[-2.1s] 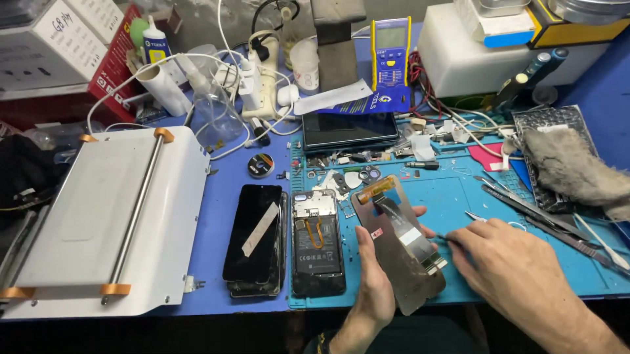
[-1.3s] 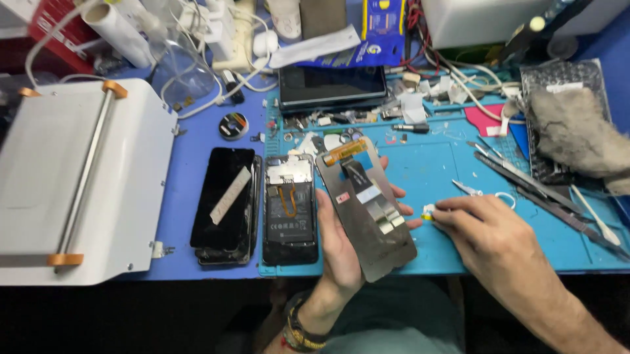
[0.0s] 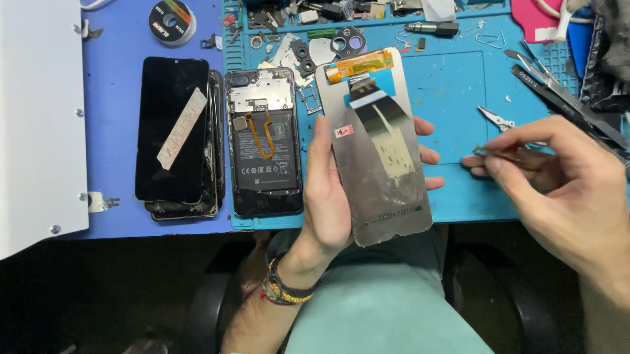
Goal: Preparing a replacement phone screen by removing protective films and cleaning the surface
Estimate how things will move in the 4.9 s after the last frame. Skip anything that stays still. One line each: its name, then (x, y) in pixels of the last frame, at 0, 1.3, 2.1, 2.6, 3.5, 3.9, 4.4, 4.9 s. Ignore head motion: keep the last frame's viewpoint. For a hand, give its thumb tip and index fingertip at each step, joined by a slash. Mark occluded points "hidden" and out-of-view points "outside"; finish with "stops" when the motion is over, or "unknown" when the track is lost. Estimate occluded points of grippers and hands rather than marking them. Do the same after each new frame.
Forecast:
replacement phone screen with flex cable: (374, 148) (399, 164) (407, 165) (405, 169) (416, 169) (425, 170) (432, 167) (430, 170)
razor blade in yellow-white wrapper: (489, 153) hidden (443, 141) (439, 147) (449, 139) (448, 154) (454, 147) (455, 158)
left hand: (322, 116)/(418, 124) (360, 123)/(430, 137) (401, 175)/(388, 122) (387, 165)/(385, 123) (393, 137)/(413, 143) (405, 128)/(397, 167) (419, 128)/(409, 158) (425, 132)/(408, 156)
right hand: (488, 159)/(493, 149) (451, 141)/(461, 133) (440, 132)/(459, 134) (440, 138)/(449, 136) (453, 127)/(455, 132) (453, 141)/(453, 135) (462, 136)/(468, 129) (461, 151)/(461, 147)

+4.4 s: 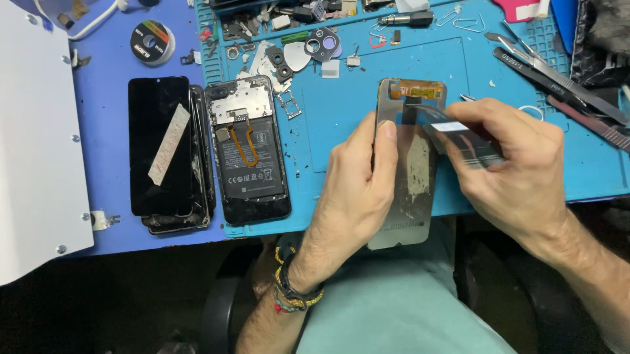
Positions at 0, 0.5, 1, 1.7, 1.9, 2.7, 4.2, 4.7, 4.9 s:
replacement phone screen with flex cable: (407, 164) (409, 166) (408, 167) (410, 168) (408, 167) (407, 170) (415, 172) (415, 172) (420, 175)
razor blade in yellow-white wrapper: (434, 141) (436, 152) (436, 151) (435, 147) (437, 158) (435, 163) hidden (439, 158) (442, 154)
left hand: (389, 127)/(384, 156) (400, 129)/(386, 154) (394, 132)/(389, 150) (396, 132)/(384, 154) (395, 131)/(382, 154) (397, 131)/(391, 154) (405, 128)/(401, 155) (405, 130)/(410, 142) (421, 145)/(411, 58)
right hand: (442, 128)/(447, 121) (442, 144)/(441, 139) (440, 138)/(443, 133) (440, 134)/(440, 131) (441, 147)/(440, 145) (438, 155)/(440, 158) (444, 132)/(441, 128) (436, 149)/(441, 148) (442, 148)/(455, 141)

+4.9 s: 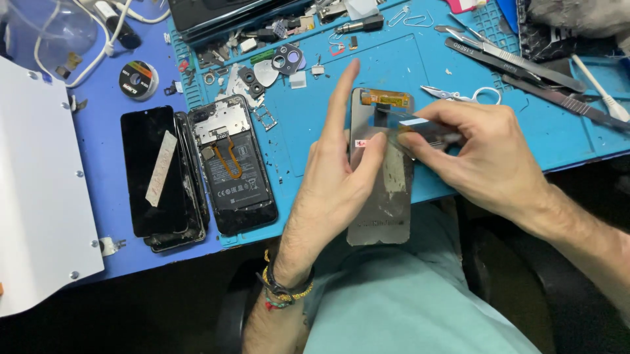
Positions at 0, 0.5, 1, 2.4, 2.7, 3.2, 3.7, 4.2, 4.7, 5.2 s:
replacement phone screen with flex cable: (382, 165) (381, 176) (381, 178) (377, 179) stops
razor blade in yellow-white wrapper: (405, 144) (402, 143) (395, 147) (406, 162) (408, 161) (406, 169) stops
left hand: (377, 137)/(356, 61) (381, 116)/(377, 102) (380, 116)/(374, 103) (371, 114)/(368, 109) stops
right hand: (403, 138)/(414, 129) (402, 143)/(409, 137) (395, 144)/(401, 146) (407, 156)/(410, 156) (408, 154)/(412, 153) (407, 161)/(411, 161) (407, 162)/(410, 164) (409, 169)/(412, 169) (413, 165)/(416, 167) (410, 162)/(413, 168)

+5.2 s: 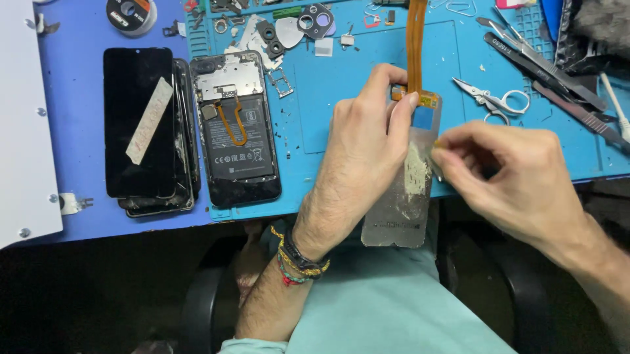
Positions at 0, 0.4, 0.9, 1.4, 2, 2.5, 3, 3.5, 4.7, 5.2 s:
razor blade in yellow-white wrapper: (435, 160) (435, 164) (429, 161) (429, 151) (424, 146) (425, 145) (426, 145) (426, 147) (426, 158) (425, 158)
right hand: (438, 153)/(440, 159) (438, 158)/(442, 159) (432, 158)/(436, 159) (433, 150)/(440, 153) (426, 145)/(429, 141) (428, 141)/(431, 138) (429, 143)/(432, 140) (431, 145)/(435, 143) (432, 154)/(435, 152) (432, 153)/(434, 151)

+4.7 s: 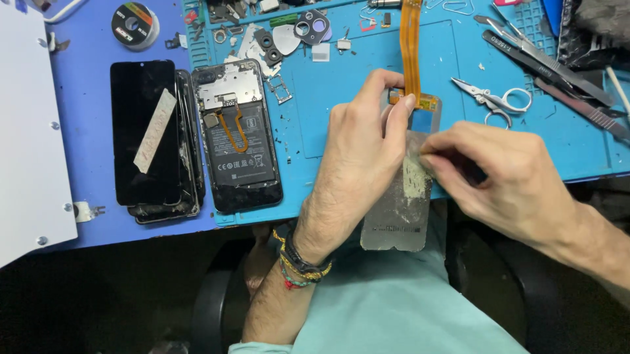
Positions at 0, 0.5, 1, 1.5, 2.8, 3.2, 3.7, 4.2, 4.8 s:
razor blade in yellow-white wrapper: (423, 161) (422, 160) (419, 157) (416, 152) (414, 146) (425, 171) (426, 171) (426, 167) (432, 161)
right hand: (429, 157)/(432, 155) (429, 156)/(431, 153) (425, 155)/(426, 153) (419, 151)/(417, 144) (422, 142)/(417, 141) (430, 175)/(429, 166) (429, 175)/(432, 167) (430, 169)/(431, 163) (435, 158)/(440, 161)

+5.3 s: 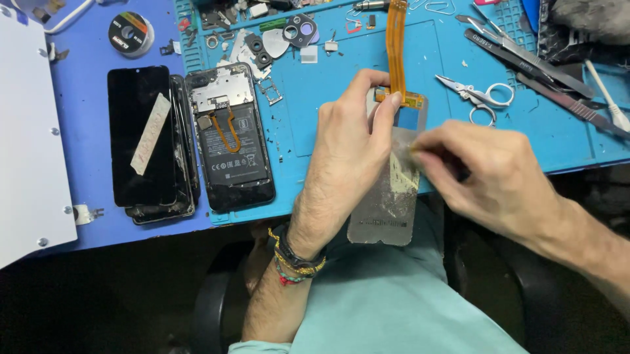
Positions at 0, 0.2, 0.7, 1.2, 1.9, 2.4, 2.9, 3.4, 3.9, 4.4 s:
razor blade in yellow-white wrapper: (412, 154) (414, 172) (416, 170) (407, 160) (405, 144) (405, 144) (401, 151) (399, 152) (394, 151) (395, 146)
right hand: (417, 155)/(421, 155) (420, 172)/(419, 168) (422, 173)/(423, 171) (412, 159)/(413, 159) (410, 138)/(411, 134) (410, 136)/(411, 135) (405, 148)/(404, 145) (405, 151)/(403, 146) (401, 148)/(398, 145) (399, 143)/(400, 141)

